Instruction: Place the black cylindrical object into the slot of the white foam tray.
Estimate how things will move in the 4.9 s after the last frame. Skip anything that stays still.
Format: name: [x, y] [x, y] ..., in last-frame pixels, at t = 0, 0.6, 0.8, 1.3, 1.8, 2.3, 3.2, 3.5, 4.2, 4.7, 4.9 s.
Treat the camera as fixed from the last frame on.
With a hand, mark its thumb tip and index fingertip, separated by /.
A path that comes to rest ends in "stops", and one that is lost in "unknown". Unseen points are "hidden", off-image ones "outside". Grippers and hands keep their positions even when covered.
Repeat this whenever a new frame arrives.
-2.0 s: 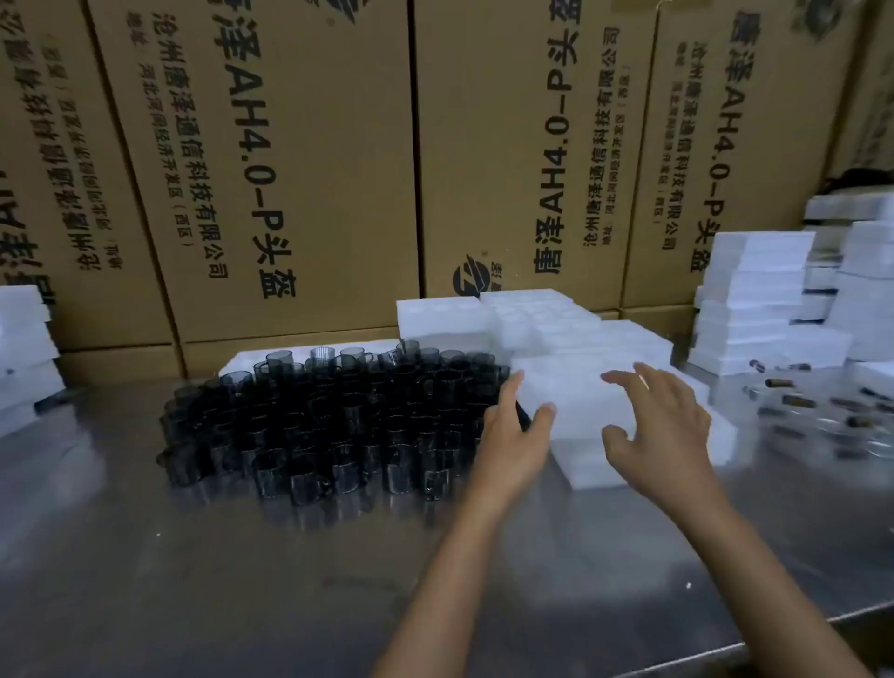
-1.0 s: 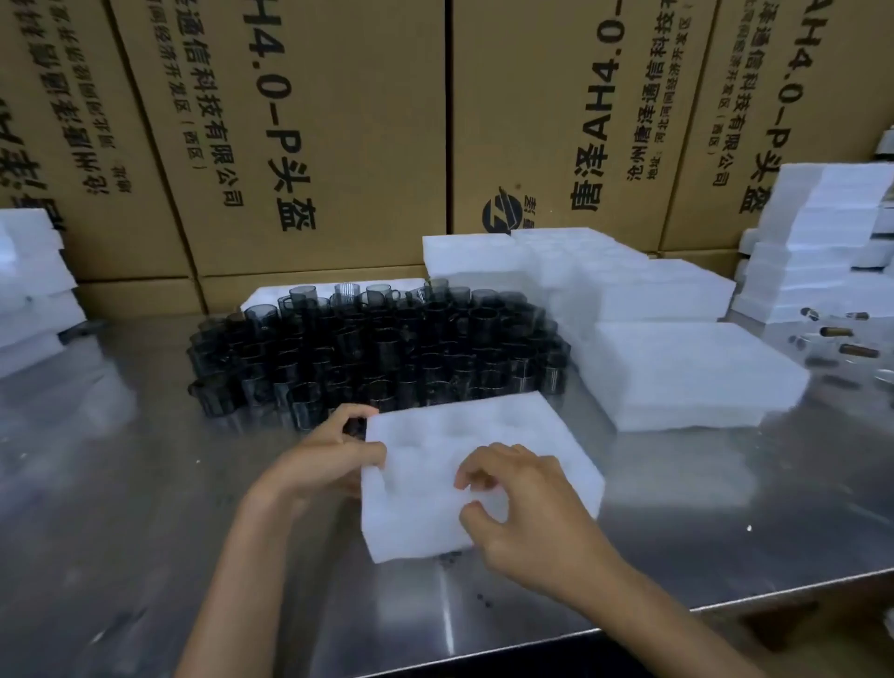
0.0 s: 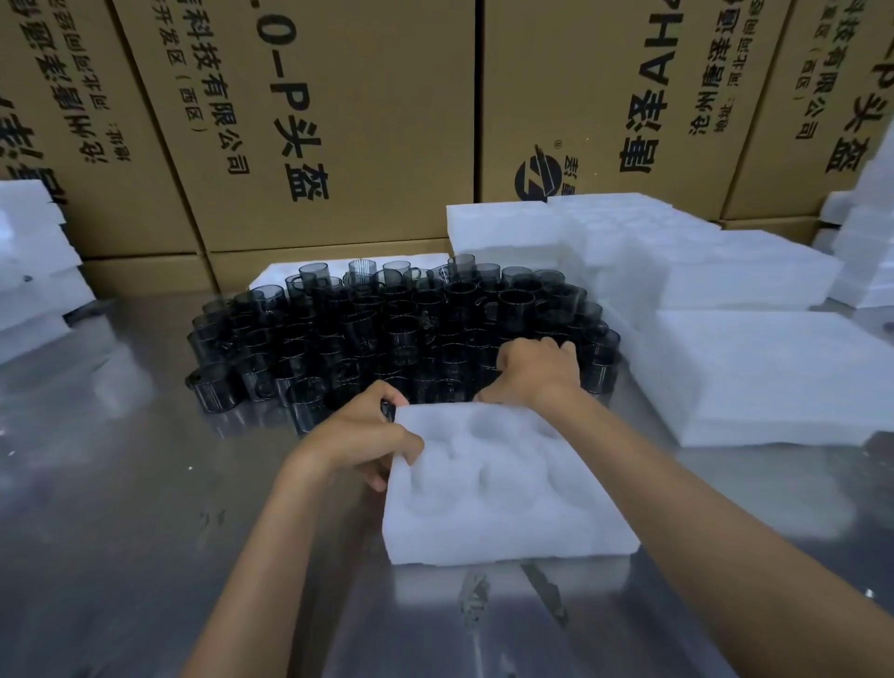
white foam tray: [503, 481] [498, 474] [489, 464] stops
dark glass cup: [503, 370] [495, 346] [493, 354] [427, 332] [422, 362] [413, 380] [423, 402] [421, 406] stops
dark glass cup: hidden hidden hidden hidden hidden hidden hidden hidden hidden [455, 386] [471, 360]
left hand: [413, 458]/[412, 415] [414, 443]/[409, 403] [415, 409]/[400, 364] [427, 344]/[423, 302] [413, 354]/[422, 342] [417, 372]/[417, 363] [413, 379]/[422, 381] [411, 384]/[418, 385] [416, 409]/[395, 354] [409, 410]/[418, 397] [401, 406]/[409, 390]
right hand: [481, 392]/[502, 370] [474, 365]/[506, 336] [477, 384]/[504, 337] [413, 370]/[432, 311] [437, 377]/[446, 360] [437, 381]/[435, 380] [445, 385]/[443, 399] [444, 394]/[442, 405] [434, 412]/[434, 400] [448, 388]/[455, 411] [468, 366]/[470, 377]

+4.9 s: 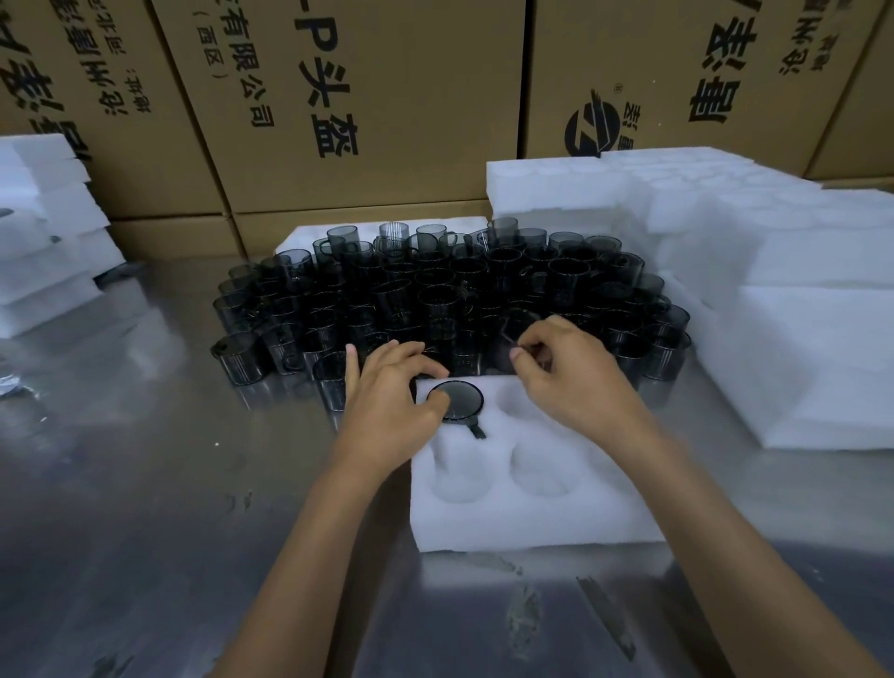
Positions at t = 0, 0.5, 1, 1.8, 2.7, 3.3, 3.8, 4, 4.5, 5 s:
dark glass cup: [520, 340] [524, 335] [550, 365] [557, 387] [525, 405] stops
dark glass cup: hidden [383, 387] [383, 387] [383, 387] [392, 385] [397, 384] [385, 348] [461, 329] [581, 366] [592, 386]
left hand: [439, 388]/[447, 370] [544, 373]/[505, 290] [518, 386]/[512, 326] [537, 404]/[528, 351] [415, 349]/[444, 326] [402, 398]/[413, 376] [374, 319]/[387, 299] [444, 315]/[462, 296] [558, 386]/[571, 321] [557, 410]/[554, 337]
right hand: [516, 347]/[517, 358] [515, 358]/[517, 347] [550, 351]/[557, 372] [543, 378]/[535, 369] [541, 376]/[552, 375] [558, 384]/[561, 379] [570, 386]/[559, 376] [537, 372]/[530, 372] [571, 336]/[550, 331] [566, 355]/[556, 358]

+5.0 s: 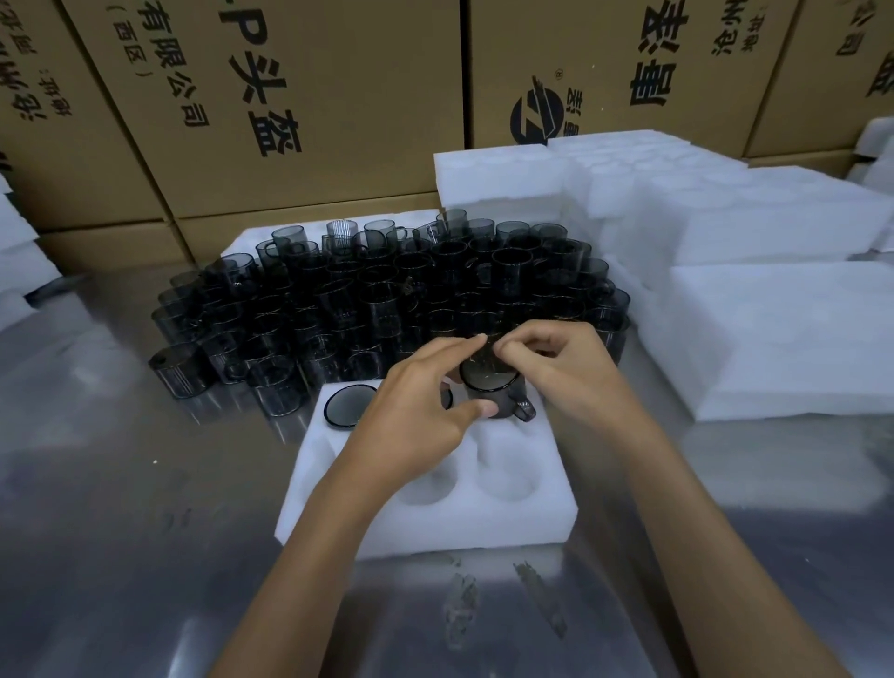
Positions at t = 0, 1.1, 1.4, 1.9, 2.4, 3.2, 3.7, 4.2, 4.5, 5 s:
white foam tray: [426, 464] [426, 464] [426, 464] [426, 464] [426, 464] [426, 464] [426, 458] [426, 454] [432, 454] [455, 417]
dark glass cup: [351, 407] [351, 407] [351, 407] [351, 407] [351, 407] [351, 407] [351, 407] [351, 407] [351, 407] [371, 371]
dark glass cup: [443, 397] [443, 397] [443, 397] [443, 397] [443, 397] [443, 397] [395, 403] [399, 394] [406, 394] [441, 365]
dark glass cup: [492, 380] [490, 402] [462, 395] [462, 395] [462, 395] [462, 395] [459, 389] [463, 381] [469, 382] [502, 361]
dark glass cup: hidden [561, 366] [560, 366] [540, 345] [504, 387] [493, 432] [494, 438] [497, 436] [502, 439] [523, 414]
left hand: [493, 402]/[487, 329] [480, 395]/[488, 366] [448, 386]/[485, 365] [442, 377]/[463, 346] [409, 455]/[428, 361] [473, 415]/[485, 393] [408, 355]/[422, 344] [347, 362]/[360, 358] [338, 362]/[344, 345] [332, 319]/[338, 302]
right hand: [499, 347]/[490, 350] [521, 375]/[519, 362] [542, 384]/[536, 352] [538, 365]/[560, 360] [499, 416]/[519, 339] [491, 435]/[473, 398] [492, 410]/[489, 357] [486, 391]/[496, 355] [486, 379]/[485, 362] [521, 354]/[515, 344]

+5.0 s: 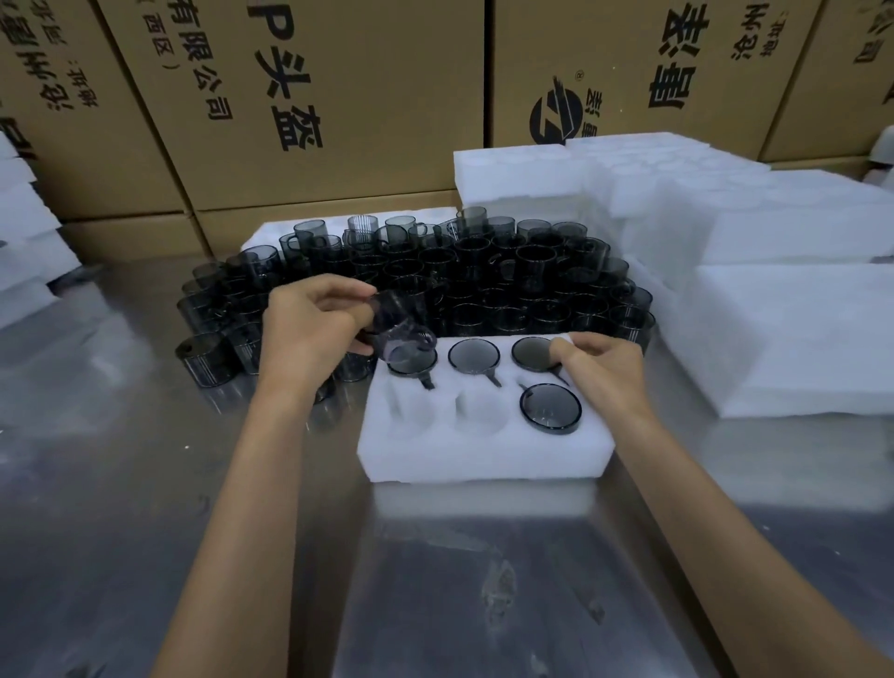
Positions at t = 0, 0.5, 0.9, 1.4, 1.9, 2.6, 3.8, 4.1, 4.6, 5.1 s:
dark glass cup: [400, 322] [452, 334] [487, 356] [459, 393] [472, 389] [471, 397] [458, 402] stops
dark glass cup: hidden hidden hidden hidden hidden hidden [412, 304] [414, 303] [415, 317] [415, 360]
left hand: [367, 309]/[375, 292] [419, 318]/[433, 304] [474, 353]/[454, 352] [462, 366]/[425, 407] [462, 371]/[448, 424] [453, 378]/[453, 373] [346, 350]/[370, 338] [358, 350]/[379, 336] [387, 303]/[398, 289] [395, 315]/[402, 330]
right hand: [550, 348]/[544, 338] [509, 334]/[499, 339] [515, 322]/[527, 333] [476, 355]/[468, 383] [492, 357]/[475, 353] [492, 372]/[468, 371] [493, 359]/[472, 347] [408, 321]/[406, 274] [411, 354]/[426, 288] [428, 390]/[411, 322]

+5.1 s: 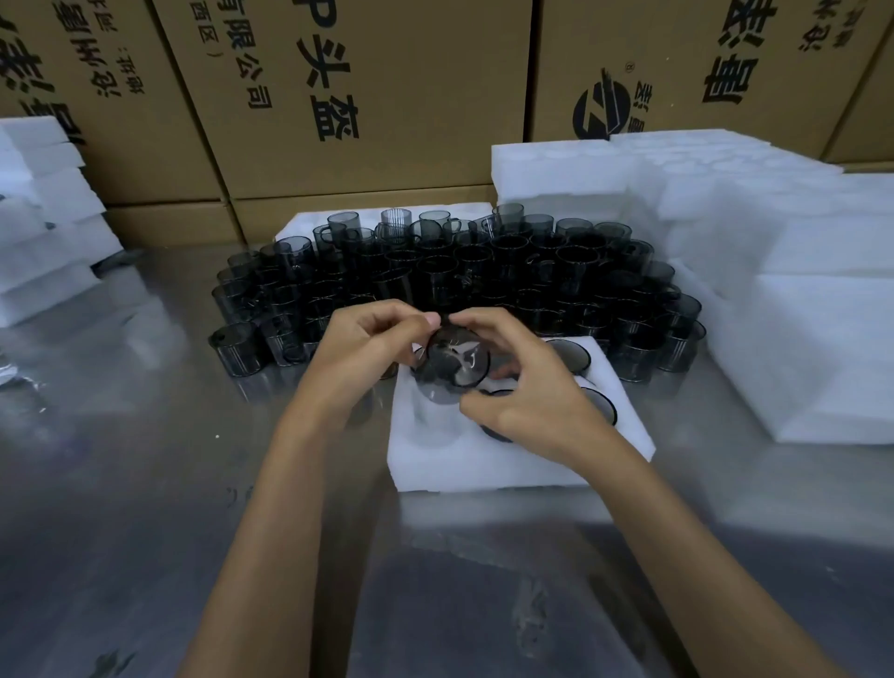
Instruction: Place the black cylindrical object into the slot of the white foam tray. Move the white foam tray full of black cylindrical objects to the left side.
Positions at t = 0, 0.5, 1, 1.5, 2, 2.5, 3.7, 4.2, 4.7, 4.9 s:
white foam tray: [517, 414] [517, 414] [517, 414] [517, 414] [517, 414] [513, 414] [196, 159] [198, 209] [200, 242] [193, 256]
dark glass cup: [437, 360] [437, 360] [437, 360] [437, 360] [437, 360] [435, 361] [136, 162] [149, 216] [158, 254] [157, 258]
dark glass cup: [500, 357] [500, 357] [500, 357] [500, 357] [500, 357] [497, 359] [167, 134] [170, 191] [173, 230] [173, 243]
dark glass cup: [566, 356] [566, 356] [566, 356] [566, 356] [566, 356] [559, 356] [193, 113] [194, 179] [195, 222] [188, 229]
dark glass cup: [596, 408] [596, 408] [596, 408] [596, 408] [596, 408] [582, 411] [243, 113] [236, 178] [231, 219] [230, 221]
dark glass cup: [499, 418] [499, 418] hidden hidden hidden [508, 414] [221, 134] hidden hidden hidden
dark glass cup: [451, 363] [429, 408] [431, 413] [429, 420] [429, 419] [435, 417] [195, 166] [199, 208] [202, 242] [203, 253]
left hand: [432, 316]/[439, 331] [423, 383]/[406, 390] [427, 396]/[419, 385] [420, 414]/[391, 420] [425, 410]/[411, 448] [430, 421]/[423, 416] [194, 153]/[185, 169] unknown
right hand: [465, 395]/[450, 323] [445, 421]/[416, 368] [458, 396]/[414, 359] [455, 410]/[408, 373] [465, 408]/[429, 391] [597, 336]/[587, 348] [366, 394]/[405, 426] unknown

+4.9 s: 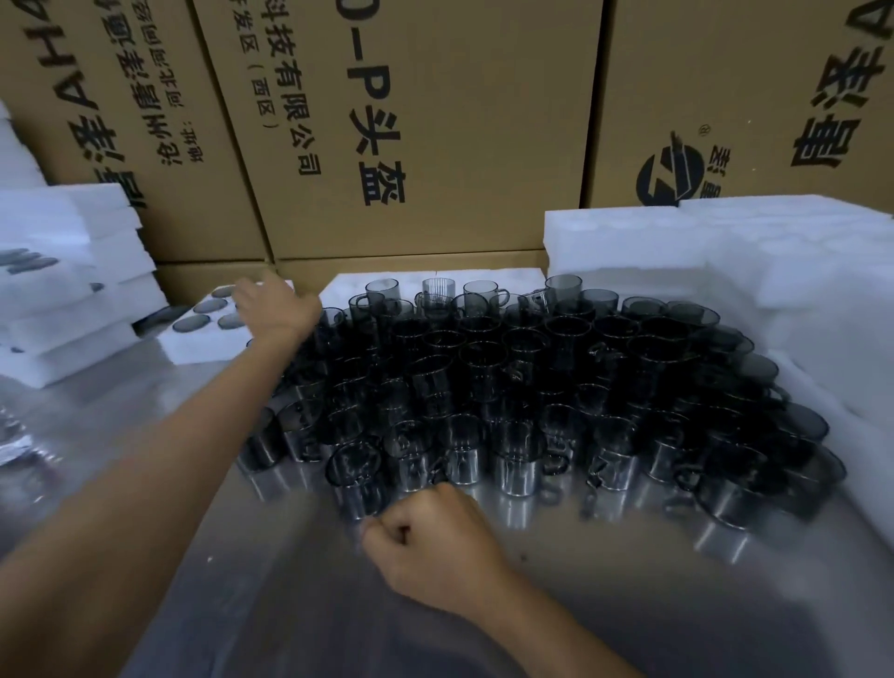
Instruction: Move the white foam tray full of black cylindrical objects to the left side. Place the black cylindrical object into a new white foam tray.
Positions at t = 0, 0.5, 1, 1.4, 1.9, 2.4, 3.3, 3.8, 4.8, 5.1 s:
white foam tray: outside outside outside outside [672, 674] [635, 639] [635, 673] stops
dark glass cup: hidden hidden hidden hidden hidden [645, 466] [527, 516] [518, 543] [467, 528] [468, 528]
left hand: [305, 296]/[268, 288] [557, 314]/[545, 255] [725, 418]/[709, 353] [602, 430]/[620, 409] [481, 426]/[504, 422] [488, 515]/[522, 498] [534, 552]/[515, 450] [511, 531]/[523, 474] [361, 457]/[359, 407] [385, 497]/[336, 443]
right hand: [369, 514]/[422, 554] [513, 493]/[504, 510] outside [881, 504]/outside [441, 550]/[460, 553] [638, 469]/[621, 465] [569, 528]/[551, 490] [547, 530]/[544, 528] [491, 521]/[484, 497] [503, 511]/[488, 502]

